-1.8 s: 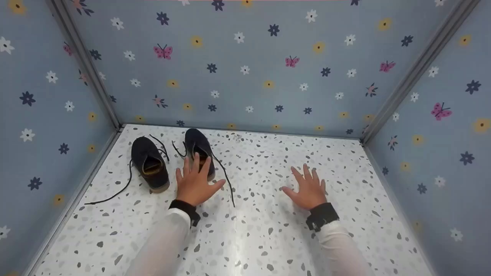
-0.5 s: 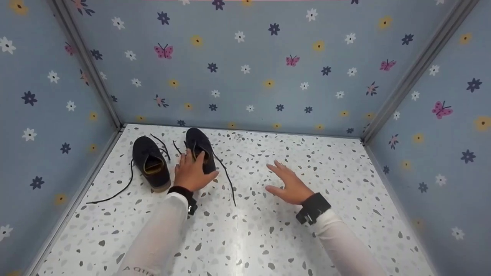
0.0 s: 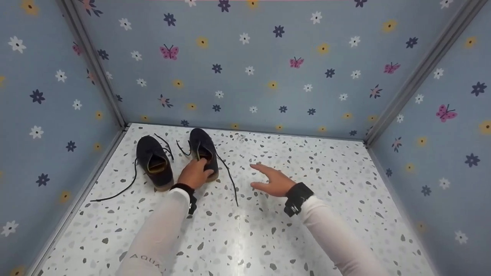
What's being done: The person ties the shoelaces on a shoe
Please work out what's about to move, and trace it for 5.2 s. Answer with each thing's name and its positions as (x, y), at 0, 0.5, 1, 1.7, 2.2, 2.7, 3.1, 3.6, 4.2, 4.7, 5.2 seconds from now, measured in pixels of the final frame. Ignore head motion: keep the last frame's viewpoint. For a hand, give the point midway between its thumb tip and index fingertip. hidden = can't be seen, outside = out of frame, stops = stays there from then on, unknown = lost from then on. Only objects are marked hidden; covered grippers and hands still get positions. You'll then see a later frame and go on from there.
dark navy lace-up shoe: (203, 152) (230, 156) (256, 165) (264, 169) (267, 170) (297, 156) (270, 187) (269, 190) stops
left hand: (206, 163) (225, 176) (246, 191) (247, 176) (247, 174) (243, 167) (229, 164) (220, 170) (240, 184) (250, 159) (254, 163)
right hand: (246, 171) (249, 163) (256, 164) (265, 171) (269, 173) (295, 159) (271, 184) (266, 189) (288, 179) (288, 185) (287, 183)

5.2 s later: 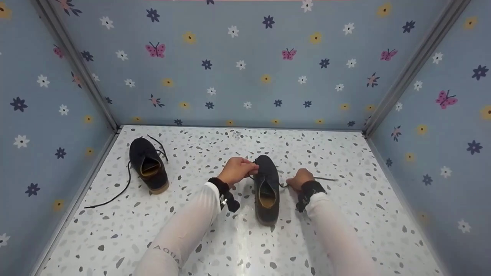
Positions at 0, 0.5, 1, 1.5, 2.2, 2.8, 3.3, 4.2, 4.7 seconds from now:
left hand: (250, 160) (244, 158) (244, 155) (246, 154) (258, 154) (267, 162) (266, 162) (261, 161) (258, 160)
right hand: (285, 179) (290, 171) (287, 157) (290, 148) (278, 137) (262, 137) (267, 142) (274, 172) (272, 174)

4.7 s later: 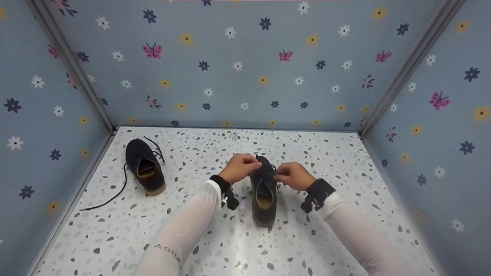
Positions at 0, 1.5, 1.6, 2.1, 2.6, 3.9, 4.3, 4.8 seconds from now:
left hand: (256, 161) (251, 169) (250, 171) (250, 176) (252, 180) (250, 175) (253, 166) (252, 161)
right hand: (269, 175) (263, 183) (263, 183) (269, 174) (266, 168) (274, 163) (281, 151) (286, 148)

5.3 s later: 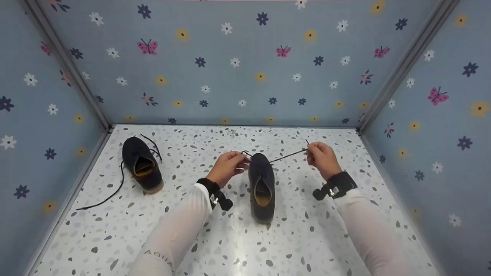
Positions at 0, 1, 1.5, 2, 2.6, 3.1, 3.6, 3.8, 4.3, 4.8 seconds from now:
left hand: (242, 154) (231, 155) (224, 150) (220, 152) (213, 154) (210, 151) (208, 152) (210, 152) (217, 159) (238, 170)
right hand: (301, 144) (308, 152) (308, 152) (313, 155) (318, 154) (321, 155) (319, 155) stops

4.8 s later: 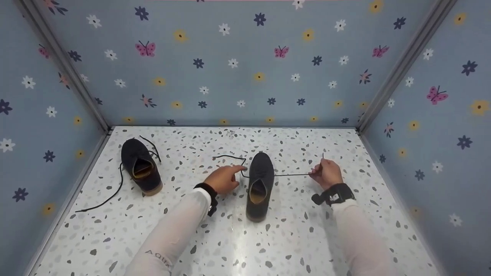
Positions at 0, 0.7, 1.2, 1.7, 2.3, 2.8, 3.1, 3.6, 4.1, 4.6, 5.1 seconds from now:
left hand: (237, 172) (236, 162) (244, 168) (244, 172) (243, 172) (245, 171) (245, 172) (233, 165) (223, 168) (218, 171) (212, 166)
right hand: (316, 157) (313, 145) (275, 128) (235, 137) (268, 140) (255, 161) (249, 165) (251, 168) (253, 169) (255, 168) (258, 165)

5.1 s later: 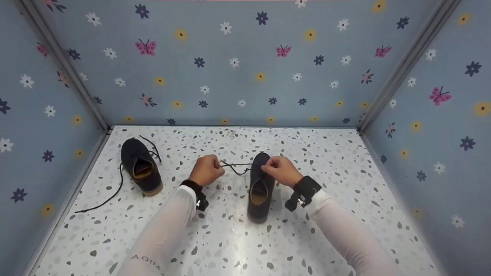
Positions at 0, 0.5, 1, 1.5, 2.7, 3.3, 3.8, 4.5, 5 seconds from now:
left hand: (213, 166) (225, 167) (236, 163) (266, 198) (274, 211) (249, 165) (256, 166) stops
right hand: (260, 165) (265, 161) (264, 161) (263, 159) (263, 160) (262, 160) (259, 159) (268, 153) (258, 178)

